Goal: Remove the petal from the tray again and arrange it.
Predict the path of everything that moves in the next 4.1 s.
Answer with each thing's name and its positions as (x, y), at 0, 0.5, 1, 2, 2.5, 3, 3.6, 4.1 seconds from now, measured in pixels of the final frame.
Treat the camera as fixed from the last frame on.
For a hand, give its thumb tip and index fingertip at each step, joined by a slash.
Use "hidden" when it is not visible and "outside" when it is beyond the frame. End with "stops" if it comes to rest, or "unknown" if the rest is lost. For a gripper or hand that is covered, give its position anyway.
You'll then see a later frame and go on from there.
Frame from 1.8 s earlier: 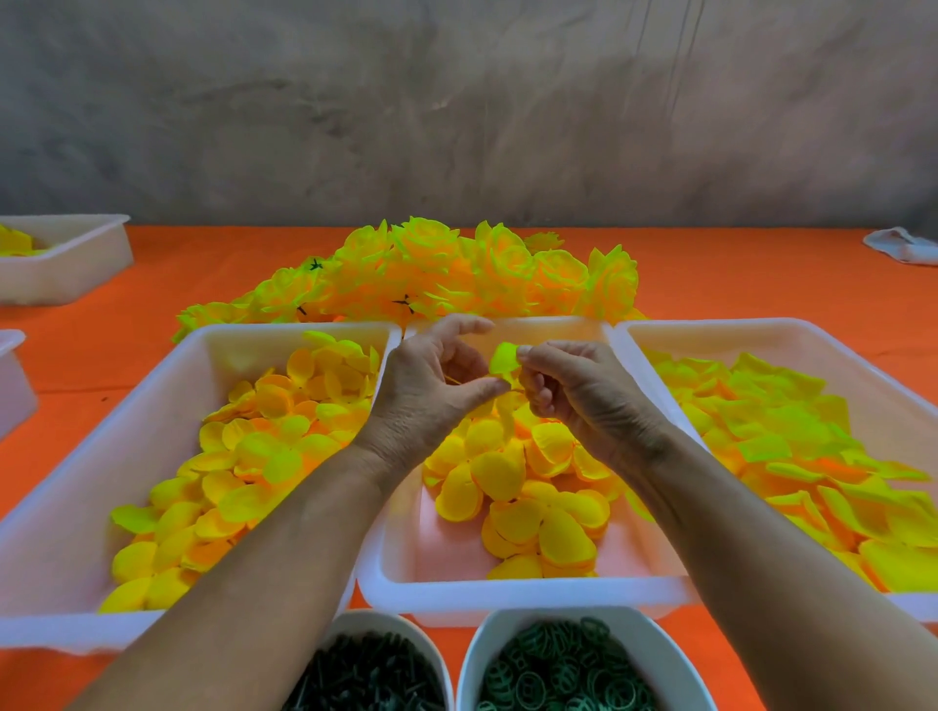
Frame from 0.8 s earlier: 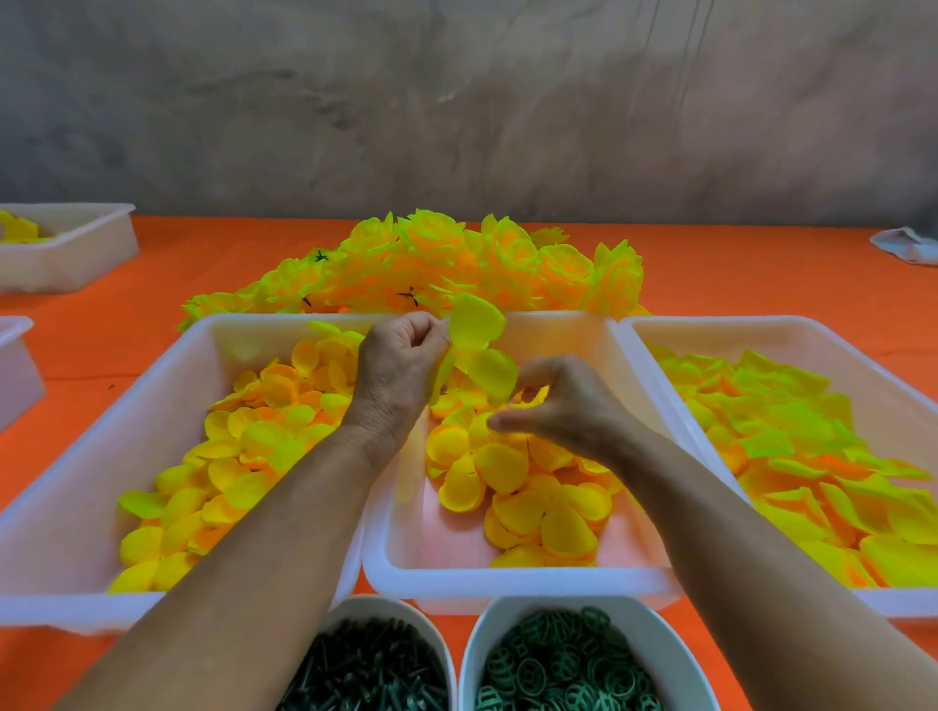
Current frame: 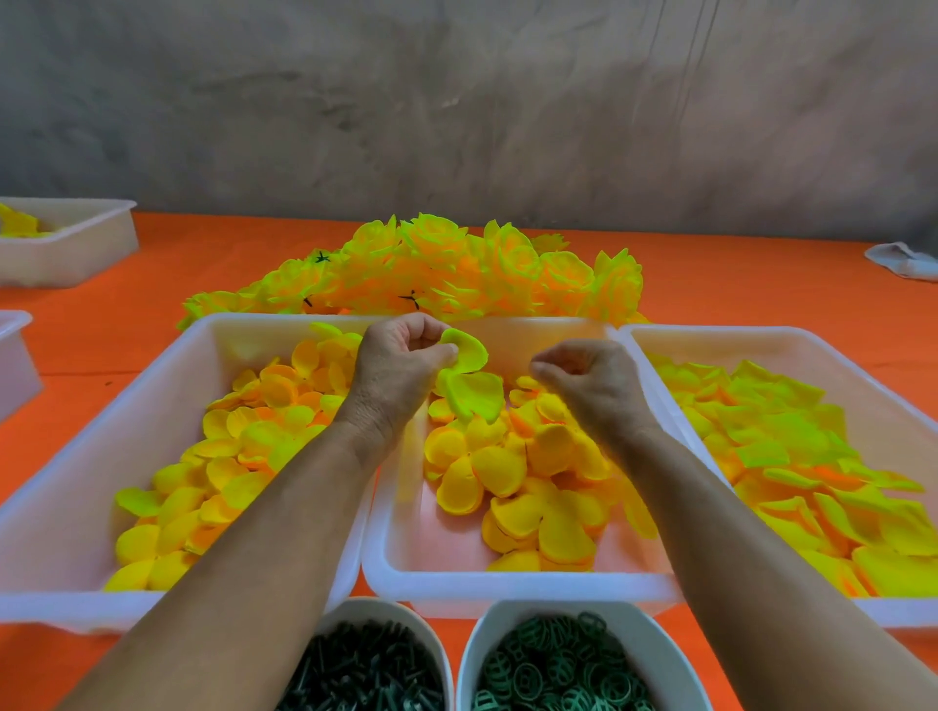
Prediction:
yellow rounded four-lobed petal: (463, 374) (472, 472) (480, 480) (466, 524) stops
yellow rounded petal stack: hidden hidden hidden hidden (530, 392) (531, 356) (487, 346) (491, 354)
left hand: (454, 348)/(461, 341) (486, 448)/(503, 434) (509, 458)/(523, 445) (514, 424)/(508, 420) (494, 376)/(495, 380) (497, 375)/(495, 378) (489, 336)/(492, 352) (481, 367)/(482, 336)
right hand: (529, 370)/(527, 366) (540, 429)/(551, 403) (549, 376)/(558, 381) (570, 350)/(567, 343) (508, 414)/(526, 402) (566, 340)/(560, 337) (493, 385)/(519, 374) (526, 348)/(542, 342)

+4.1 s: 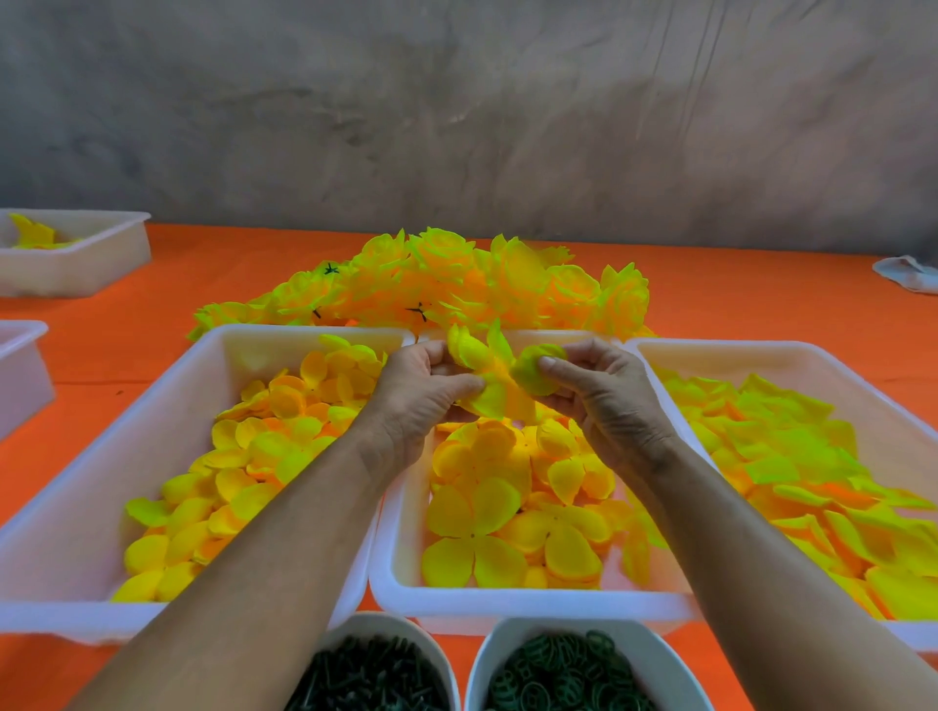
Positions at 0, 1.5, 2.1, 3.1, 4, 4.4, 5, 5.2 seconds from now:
yellow rounded petal stack: (498, 368) (485, 351) (482, 360) (496, 368) (516, 407) (557, 406) stops
yellow pointed four-lobed petal: hidden hidden hidden hidden hidden hidden (800, 451) (782, 414)
left hand: (488, 381)/(490, 350) (504, 370)/(492, 345) (492, 366)/(489, 351) (505, 374)/(509, 362) (503, 374)/(508, 365) (536, 364)/(538, 355) (721, 391)/(731, 402) (746, 398)/(741, 391)
right hand: (533, 362)/(549, 357) (498, 398)/(511, 384) (494, 402)/(502, 372) (518, 399)/(515, 371) (543, 399)/(537, 382) (662, 377)/(638, 367) (827, 464)/(829, 441) (819, 421)/(814, 401)

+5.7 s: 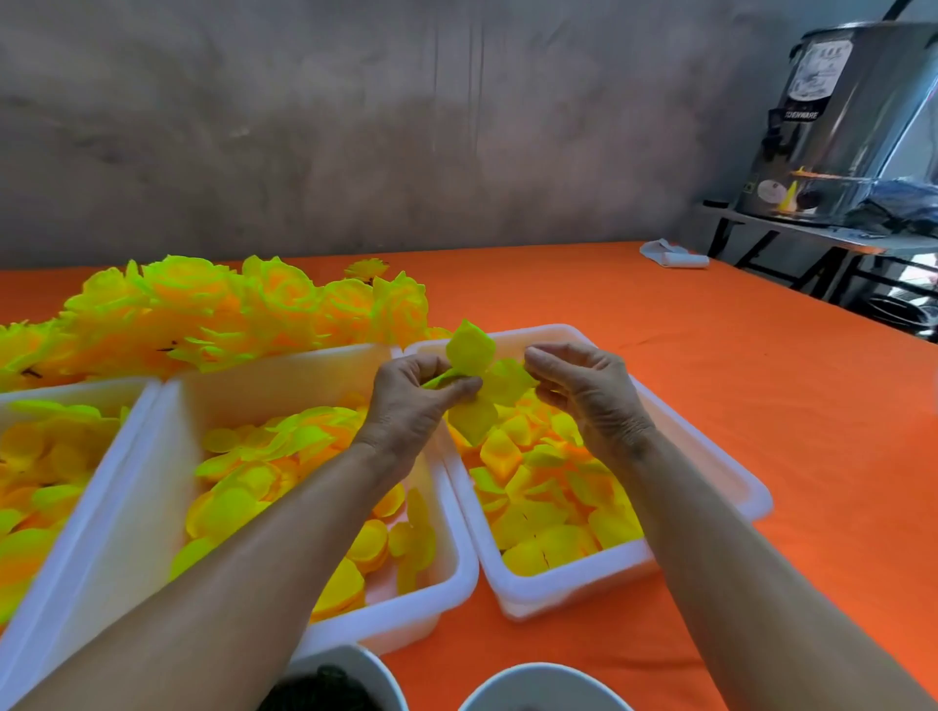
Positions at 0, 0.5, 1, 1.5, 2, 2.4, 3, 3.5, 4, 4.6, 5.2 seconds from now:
yellow pointed four-lobed petal: (476, 378) (456, 376) (451, 373) (467, 371) (518, 441) (495, 457) stops
yellow squarish four-lobed petal: hidden (593, 424) (567, 381) (542, 309) (517, 328) (514, 331) (474, 363) (481, 361) (482, 363) (492, 367) (475, 365)
left hand: (480, 385)/(475, 378) (452, 355)/(460, 354) (445, 354)/(453, 348) (470, 374)/(478, 351) (520, 432)/(511, 428) (509, 395)/(500, 390) (513, 379)/(480, 372) (507, 385)/(499, 366) (484, 361)/(489, 362) (506, 394)/(499, 385) (451, 374)/(447, 380)
right hand: (523, 358)/(524, 352) (562, 419)/(583, 405) (606, 368)/(596, 369) (574, 328)/(586, 326) (549, 342)/(555, 329) (538, 352)/(545, 344) (504, 383)/(528, 375) (489, 392)/(506, 389) (484, 395)/(513, 391) (485, 385)/(492, 398) (501, 386)/(519, 383)

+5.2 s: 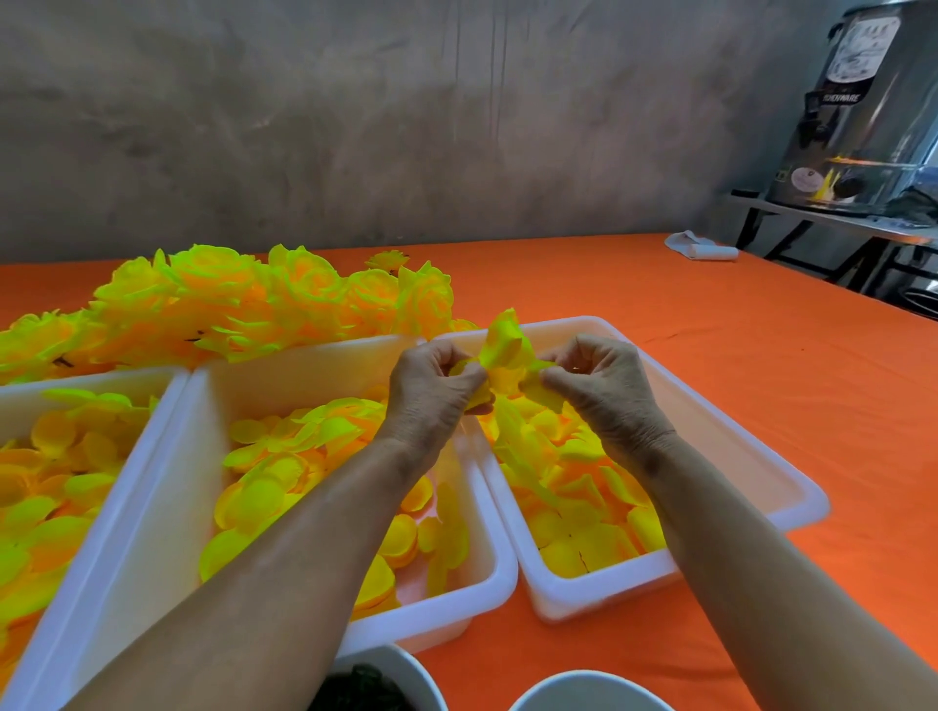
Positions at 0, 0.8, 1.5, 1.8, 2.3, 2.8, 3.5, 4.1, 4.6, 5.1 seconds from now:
yellow squarish four-lobed petal: (507, 356) (485, 344) (489, 343) (485, 351) (478, 358) (500, 379) (509, 366) (481, 345) (476, 317) (478, 312)
yellow pointed fabric petal: hidden (602, 351) (558, 394) hidden hidden hidden hidden hidden hidden hidden
yellow pointed fabric petal: hidden hidden hidden hidden hidden hidden (552, 355) (597, 344) (580, 365) (516, 440)
left hand: (481, 366)/(478, 372) (460, 350)/(454, 347) (459, 350)/(453, 348) (471, 358)/(471, 363) (483, 341)/(490, 366) (491, 341)/(494, 373) (480, 356)/(473, 357) (441, 354)/(440, 357) (431, 329)/(429, 333) (446, 344)/(446, 342)
right hand: (533, 379)/(554, 375) (622, 326)/(622, 340) (523, 387)/(561, 422) (477, 399)/(492, 366) (498, 366)/(500, 369) (503, 375)/(505, 365) (556, 332)/(561, 342) (648, 348)/(634, 329) (585, 338)/(602, 344) (523, 434)/(519, 448)

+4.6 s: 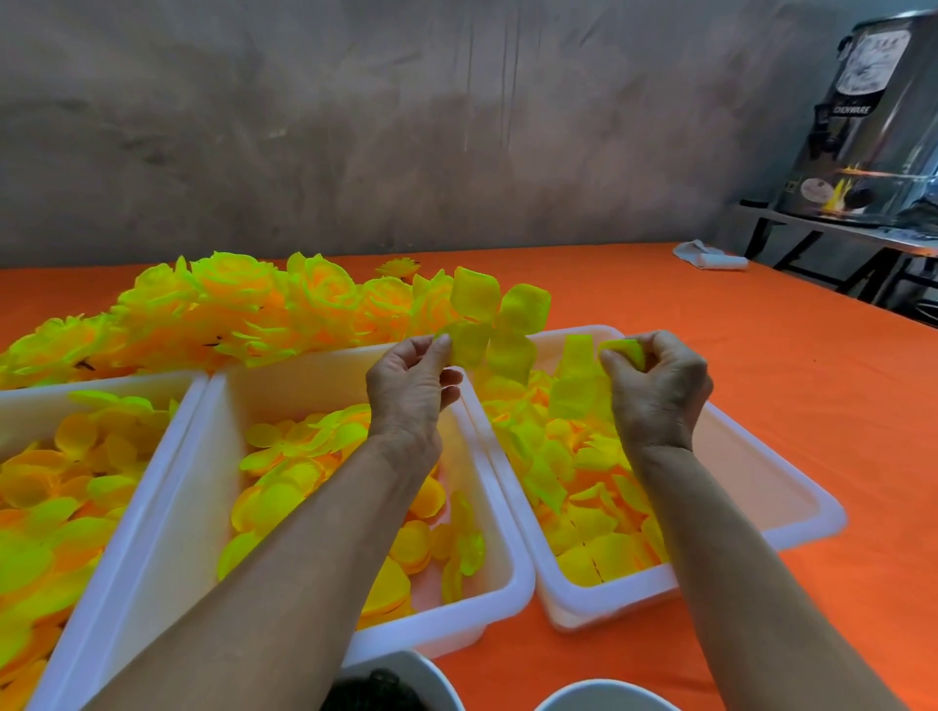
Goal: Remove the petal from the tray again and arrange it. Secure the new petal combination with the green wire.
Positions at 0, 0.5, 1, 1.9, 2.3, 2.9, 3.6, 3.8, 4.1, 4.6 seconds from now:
yellow squarish four-lobed petal: (492, 325) (494, 320) (534, 401) hidden hidden hidden hidden hidden hidden hidden
yellow pointed fabric petal: (594, 374) (530, 448) (536, 472) hidden hidden hidden hidden hidden hidden hidden
left hand: (447, 337)/(446, 341) (462, 351)/(463, 350) (495, 368)/(492, 364) (374, 379)/(387, 384) (165, 590)/(178, 602) outside outside outside outside outside
right hand: (599, 347)/(616, 353) (536, 442)/(533, 456) (509, 443)/(540, 457) (517, 429)/(514, 430) (346, 585)/(336, 590) outside outside outside outside outside

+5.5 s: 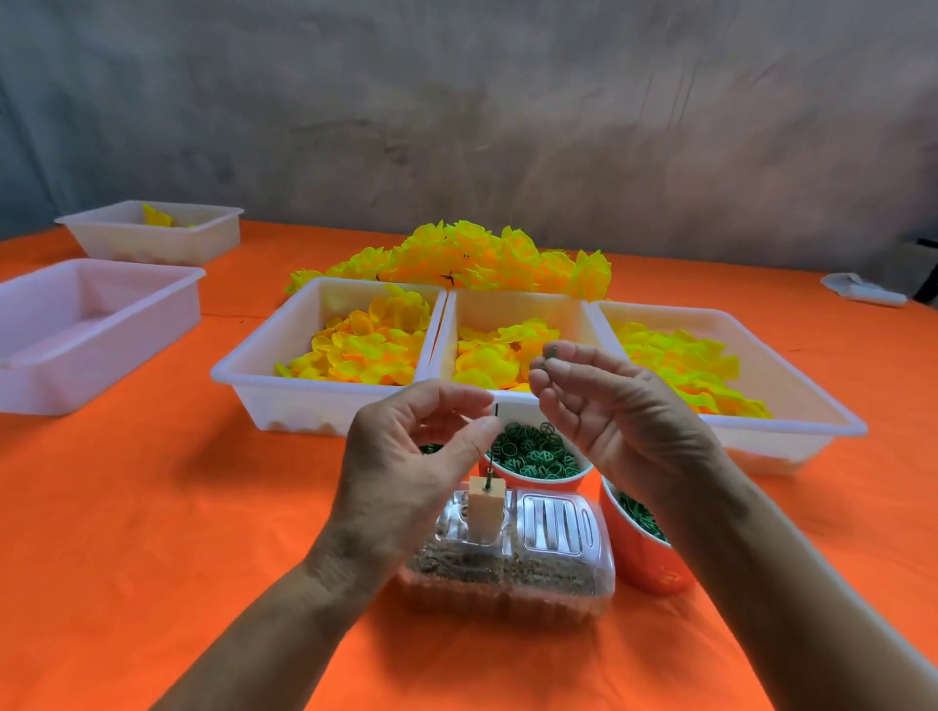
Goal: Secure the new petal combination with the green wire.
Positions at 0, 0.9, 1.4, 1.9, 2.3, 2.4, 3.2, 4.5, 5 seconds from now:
small dark green plastic stem piece: (548, 353) (496, 398) (491, 428) (486, 456) (489, 457) (489, 456) (491, 459) (484, 467) (487, 478)
small yellow cupped four-lobed petal: hidden hidden hidden hidden hidden hidden (398, 331) (477, 386) (485, 398)
left hand: (521, 420)/(501, 398) (513, 413)/(505, 410) (484, 430)/(490, 422) (469, 448)/(483, 444) (355, 341)/(367, 332) (366, 354)/(373, 344) (394, 339)/(380, 331) (482, 398)/(473, 371) (485, 401)/(484, 394)
right hand: (548, 378)/(548, 359) (502, 407)/(497, 388) (484, 434)/(482, 424) (474, 467)/(476, 469) (478, 471)/(474, 472) (477, 471)/(476, 477) (482, 471)/(486, 468) (485, 475)/(480, 460) (536, 398)/(508, 394)

